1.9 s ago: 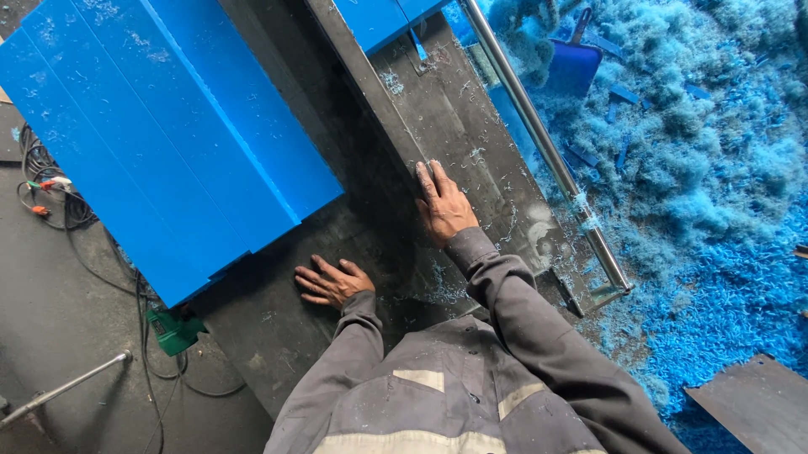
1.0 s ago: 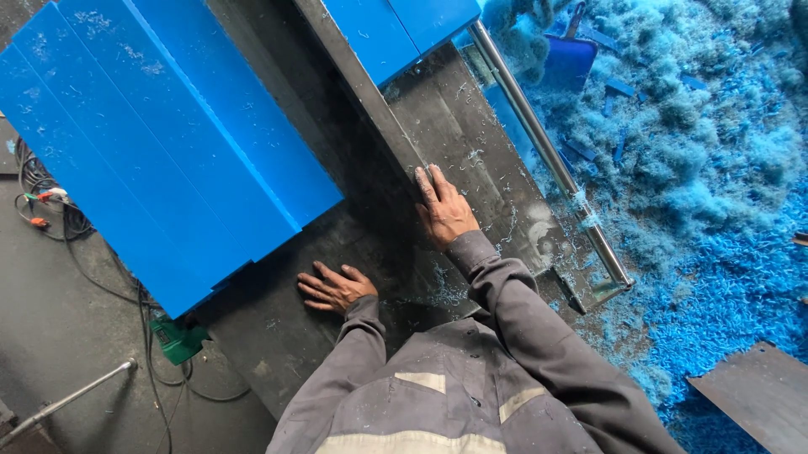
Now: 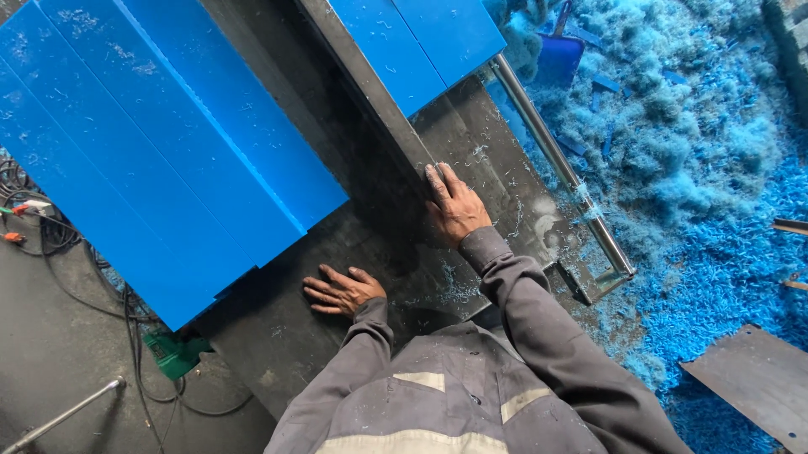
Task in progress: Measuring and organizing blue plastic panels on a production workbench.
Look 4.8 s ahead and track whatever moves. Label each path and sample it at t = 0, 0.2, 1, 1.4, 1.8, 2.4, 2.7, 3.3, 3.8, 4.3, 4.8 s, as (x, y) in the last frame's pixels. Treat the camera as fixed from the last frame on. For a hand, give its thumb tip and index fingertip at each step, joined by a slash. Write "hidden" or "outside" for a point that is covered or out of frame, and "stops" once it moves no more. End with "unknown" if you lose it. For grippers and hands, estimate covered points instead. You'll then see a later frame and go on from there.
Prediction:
blue plastic strip: (389, 50) (389, 50) (389, 50) (389, 50) (389, 50) (389, 50) (389, 50) (442, 118) (455, 131) (484, 159) (515, 224)
right hand: (429, 202)/(428, 168) (431, 203)/(429, 169) (429, 202)/(432, 168) (431, 203)/(433, 169) (430, 203)/(434, 170) (431, 200)/(434, 169) (430, 198)/(433, 167) (473, 177)/(468, 159) (470, 185)/(466, 162) (499, 232)/(494, 211) (545, 300)/(556, 279)

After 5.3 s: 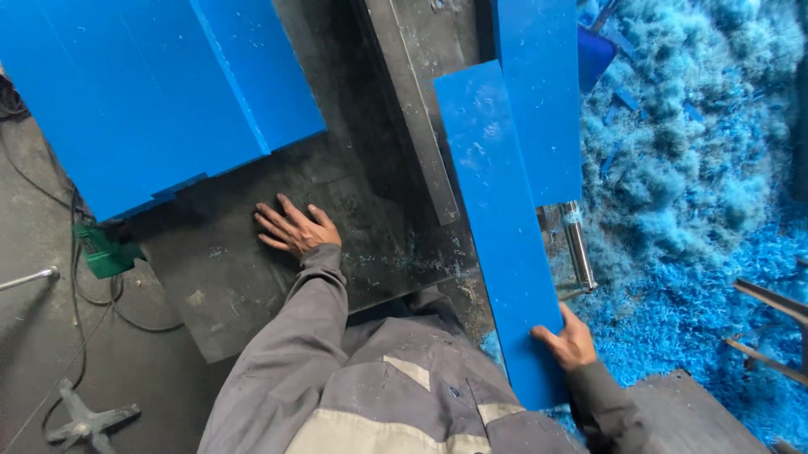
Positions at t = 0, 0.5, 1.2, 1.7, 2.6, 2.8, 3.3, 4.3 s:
blue plastic strip: (502, 233) (295, 94) (203, 28) (187, 29) (204, 17) (209, 19) (213, 9) (213, 9)
left hand: (310, 206)/(280, 194) (305, 211)/(276, 202) (294, 211)/(267, 205) (289, 211)/(266, 205) (305, 214)/(267, 198) (306, 212)/(270, 198) (293, 208)/(265, 197) (293, 207)/(266, 197)
right hand: (526, 327)/(539, 305) (383, 201)/(408, 162) (264, 62)/(285, 31) (263, 89)/(278, 33) (310, 156)/(280, 87) (304, 151)/(268, 91) (362, 189)/(356, 178) (354, 185)/(366, 178)

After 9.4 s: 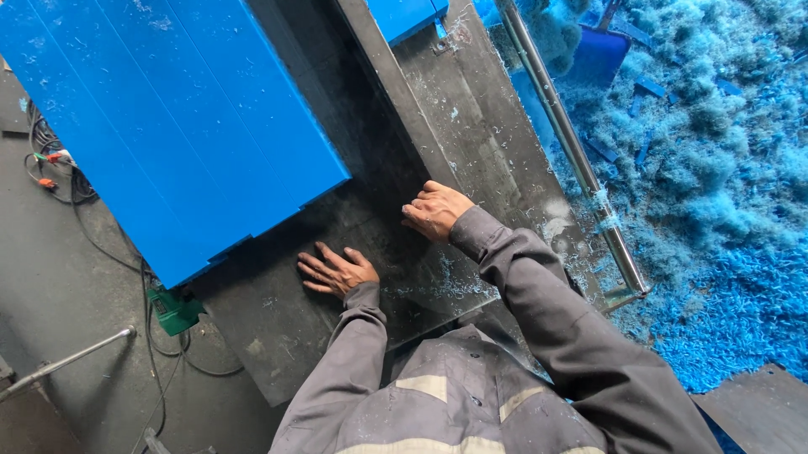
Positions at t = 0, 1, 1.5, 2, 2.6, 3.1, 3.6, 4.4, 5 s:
blue plastic panel: (401, 18) (401, 18) (401, 18) (426, 32) (431, 33) (449, 38) (473, 74) (503, 105) (521, 171)
left hand: (346, 250)/(319, 243) (347, 253)/(321, 248) (353, 254)/(326, 250) (355, 255)/(327, 248) (354, 257)/(326, 251) (418, 166)/(400, 139) (472, 95)/(438, 77) (491, 136)/(457, 122) (513, 223)/(485, 195)
right hand: (405, 219)/(416, 214) (409, 222)/(422, 221) (418, 217)/(412, 208) (445, 83)/(431, 72) (438, 97)/(422, 75) (453, 121)/(436, 103) (474, 165)/(466, 140) (499, 197)/(480, 179) (526, 270)/(511, 253)

